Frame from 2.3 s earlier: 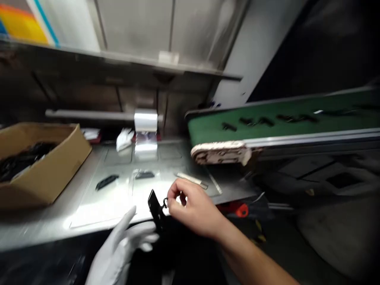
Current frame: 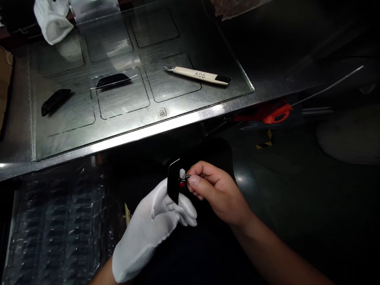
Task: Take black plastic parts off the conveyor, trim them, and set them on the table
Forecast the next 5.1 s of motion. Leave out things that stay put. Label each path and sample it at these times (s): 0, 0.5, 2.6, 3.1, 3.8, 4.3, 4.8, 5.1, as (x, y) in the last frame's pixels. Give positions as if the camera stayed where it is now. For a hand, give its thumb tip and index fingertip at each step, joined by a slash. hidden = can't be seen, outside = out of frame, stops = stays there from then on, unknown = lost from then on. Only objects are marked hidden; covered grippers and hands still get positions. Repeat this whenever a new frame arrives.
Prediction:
glossy black plastic part: hidden hidden hidden hidden (149, 214) (164, 209) (157, 211) (155, 208)
left hand: (183, 208)/(191, 191) (176, 207)/(184, 182) unknown

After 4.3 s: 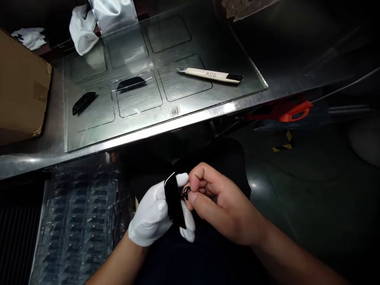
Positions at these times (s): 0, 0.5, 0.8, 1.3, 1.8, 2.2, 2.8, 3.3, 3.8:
glossy black plastic part: (175, 201) (167, 200) (163, 197) (159, 200) (160, 203) (162, 203) (161, 205) (164, 180) (159, 197)
left hand: (163, 198)/(187, 176) (155, 205)/(180, 177) (152, 199)/(174, 172) (147, 202)/(171, 174) (147, 206)/(171, 177) (149, 198)/(175, 177) (151, 209)/(177, 182) (142, 178)/(176, 171) (146, 195)/(165, 174)
right hand: (190, 195)/(193, 194) (179, 192)/(182, 194) (176, 185)/(177, 192) (172, 190)/(175, 196) (172, 192)/(176, 198) (175, 192)/(180, 201) (174, 193)/(178, 205) (177, 190)/(173, 187) (176, 197)/(166, 188)

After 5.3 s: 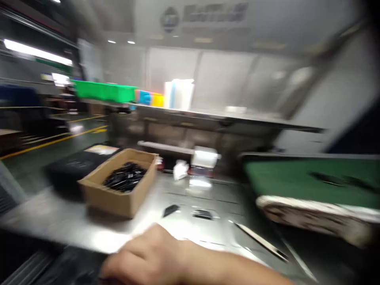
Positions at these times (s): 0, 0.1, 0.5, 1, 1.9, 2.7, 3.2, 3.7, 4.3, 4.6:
cream utility knife marked A06: (260, 240) (260, 240) (260, 240) (264, 279) outside outside outside outside outside outside

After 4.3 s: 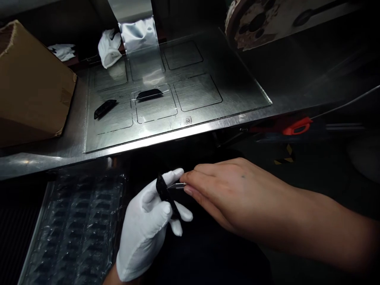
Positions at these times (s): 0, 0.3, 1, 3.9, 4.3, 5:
glossy black plastic part: (167, 197) (165, 196) (158, 185) hidden (174, 172) (137, 137)
cream utility knife marked A06: (182, 186) (183, 192) (181, 189) (216, 95) stops
red air blow gun: (296, 127) (296, 127) (296, 127) (339, 141) (314, 128) (300, 125)
left hand: (170, 199)/(174, 174) (168, 197)/(170, 175) (160, 188)/(158, 171) unknown
right hand: (191, 189)/(188, 191) (195, 196)/(195, 199) (192, 193)/(199, 199) (357, 151)/(324, 147) (299, 124)/(284, 129) (145, 130)/(145, 134)

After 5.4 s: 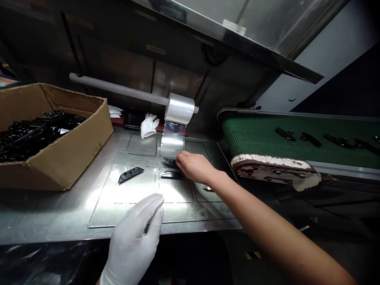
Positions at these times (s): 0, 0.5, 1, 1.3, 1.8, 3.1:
glossy black plastic part: (170, 162) (170, 186) stops
glossy black plastic part: (173, 175) (178, 175) (178, 162) (177, 163) (175, 206) (177, 204)
cream utility knife marked A06: (208, 188) (216, 188) (218, 182) (217, 183) (218, 182) (212, 178)
left hand: (160, 212)/(164, 197) (172, 191)/(180, 187) (182, 179)/(178, 174) (181, 179)/(177, 173) (182, 210)/(179, 209) (175, 203)/(177, 207)
right hand: (177, 161)/(179, 163) (224, 189)/(219, 184) (229, 190)/(222, 186) (231, 190)/(223, 187) (235, 191)/(225, 188) (229, 187)/(220, 177)

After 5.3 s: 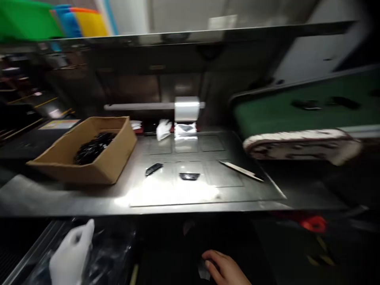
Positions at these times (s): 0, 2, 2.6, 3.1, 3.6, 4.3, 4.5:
glossy black plastic part: (306, 105) (306, 105) (308, 102) outside (224, 280) (219, 279) (218, 277)
right hand: (207, 259)/(202, 260) (338, 183)/(316, 187) (356, 58)/(331, 88) outside (242, 259)/(247, 275) (236, 253)/(239, 273) (234, 251)/(239, 273)

